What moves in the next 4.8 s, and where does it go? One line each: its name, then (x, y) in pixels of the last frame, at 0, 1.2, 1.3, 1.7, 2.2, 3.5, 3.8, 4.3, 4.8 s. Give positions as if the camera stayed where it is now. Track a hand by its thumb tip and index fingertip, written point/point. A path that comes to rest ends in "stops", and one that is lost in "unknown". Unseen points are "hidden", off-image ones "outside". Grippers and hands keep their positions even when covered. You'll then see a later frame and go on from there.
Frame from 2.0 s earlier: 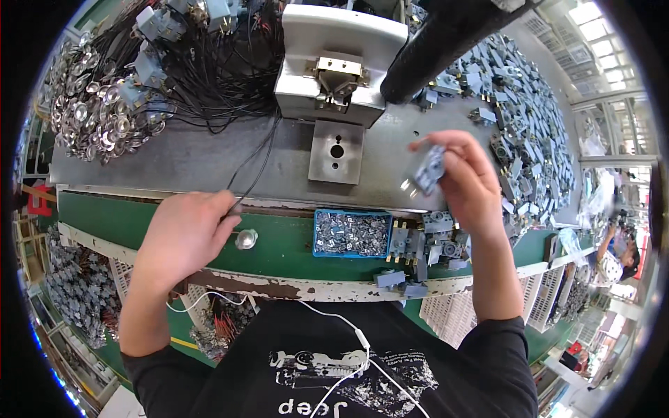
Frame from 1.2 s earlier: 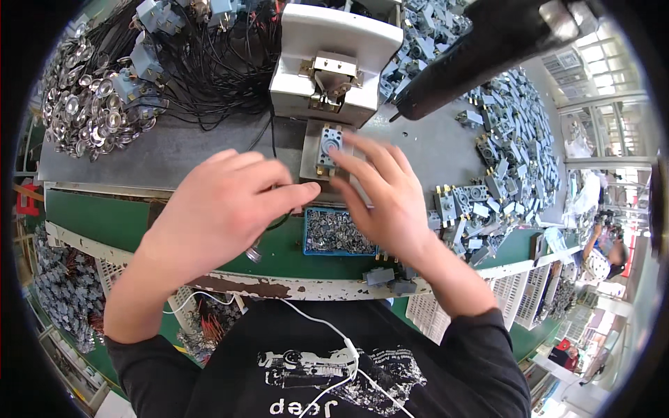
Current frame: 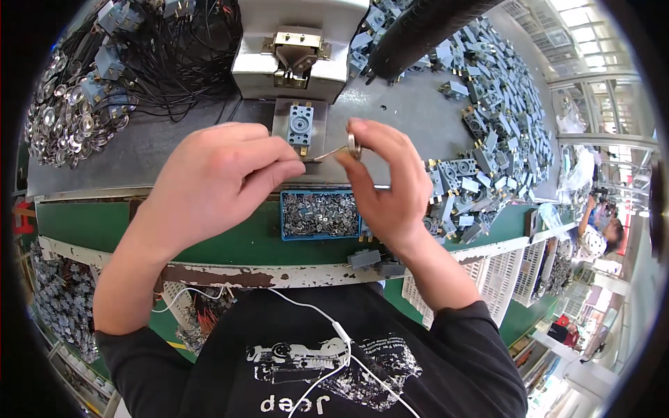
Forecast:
black electric screwdriver: (423, 29) (423, 29) (423, 29) (423, 29) (454, 22) (414, 2) (395, 3) (381, 4) (377, 4)
metal disc with black lead: (353, 145) (307, 193) (298, 146) (304, 127) stops
left hand: (288, 170)/(280, 165) (276, 218)/(288, 212) (278, 179)/(286, 161) (282, 143)/(296, 123) (287, 143)/(293, 128) (299, 146)/(293, 130) (297, 146)/(291, 130) stops
right hand: (341, 149)/(355, 133) (307, 216)/(292, 190) (348, 156)/(342, 131) unknown

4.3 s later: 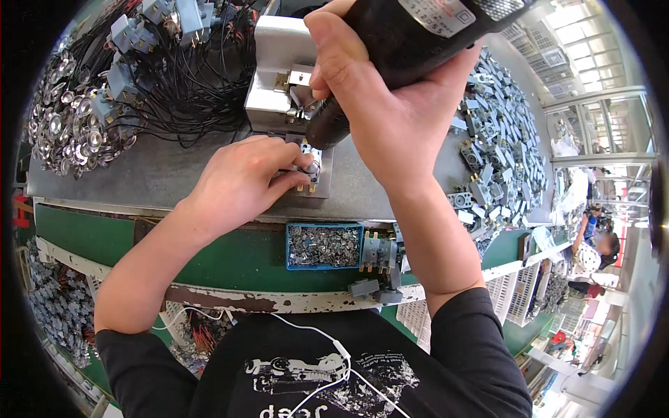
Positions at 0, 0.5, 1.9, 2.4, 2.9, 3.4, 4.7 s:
black electric screwdriver: (395, 50) (390, 50) (411, 14) (453, 70) (473, 107) (455, 93) (424, 69)
blue-grey thermostat housing: (309, 164) (309, 164) (309, 164) (309, 164) (309, 164) (309, 164) (183, 22)
left hand: (303, 181)/(298, 166) (301, 179)/(297, 166) (316, 260)/(323, 254) (303, 185)/(302, 179) (304, 183)/(298, 167) (311, 180)/(307, 151) (188, 21)/outside
right hand: (318, 24)/(355, 7) (289, 45)/(308, 35) outside (376, 52)/(481, 13) (363, 85)/(424, 45) (357, 84)/(374, 59) (405, 178)/(555, 135)

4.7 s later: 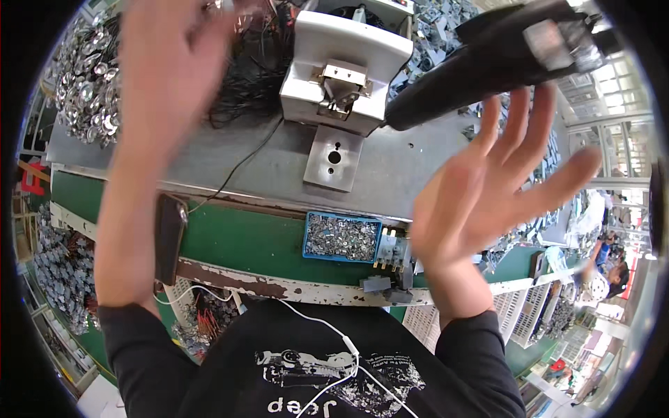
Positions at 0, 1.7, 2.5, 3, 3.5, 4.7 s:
blue-grey thermostat housing: hidden (472, 130) (472, 130) (470, 129) (338, 154) (331, 154)
metal disc with black lead: hidden (369, 188) (352, 181) (336, 191) (329, 195) (350, 146)
left hand: (226, 6)/outside (316, 184)/(327, 175) (314, 185)/(332, 182) (305, 218)/(324, 199) (293, 219)/(319, 199) (314, 167)/(322, 149)
right hand: (425, 166)/(567, 133) (372, 179)/(347, 173) (362, 188)/(342, 170) (473, 137)/(464, 122) (349, 176)/(332, 150) (520, 79)/(540, 51)

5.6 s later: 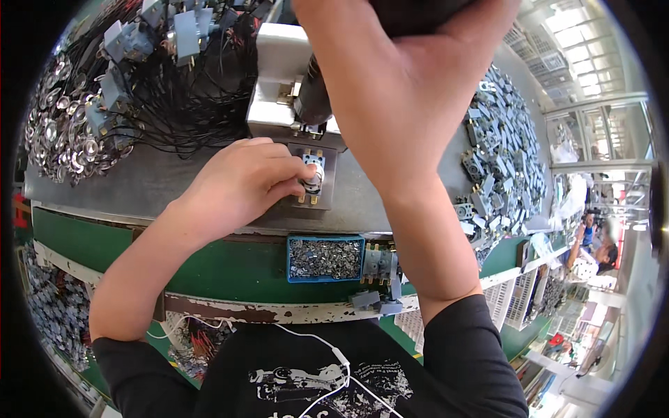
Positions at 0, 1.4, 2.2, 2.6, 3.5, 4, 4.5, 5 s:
black electric screwdriver: (376, 21) (408, 63) (379, 113) (395, 74) (336, 51) (457, 107) (492, 132) (476, 121)
left hand: (298, 191)/(307, 174) (300, 188)/(305, 175) (298, 194)/(310, 175) (310, 273)/(312, 270) (321, 256)/(330, 252) (306, 197)/(303, 187) (314, 195)/(307, 174) (314, 194)/(310, 170)
right hand: outside (295, 46)/outside (333, 88)/outside (382, 40)/outside outside (447, 91)/(464, 50) (417, 117)/(421, 77) (406, 94)/(389, 78)

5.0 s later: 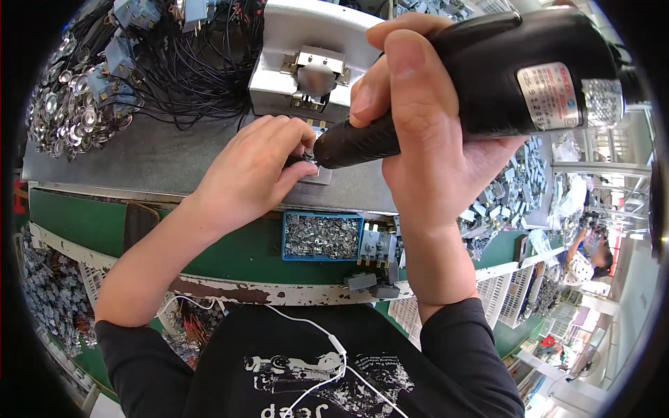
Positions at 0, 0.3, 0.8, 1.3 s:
black electric screwdriver: (476, 89) (435, 60) (446, 79) (494, 65)
blue-grey thermostat housing: (313, 149) (313, 149) (313, 149) (303, 163)
metal disc with black lead: (310, 156) (308, 158) (303, 163) (298, 168)
left hand: (310, 168)/(307, 143) (306, 168)/(307, 139) (310, 172)/(310, 141) (288, 185)/(307, 155)
right hand: (404, 50)/(389, 38) (385, 23)/(371, 21) (365, 38)/(349, 30) (446, 31)/outside

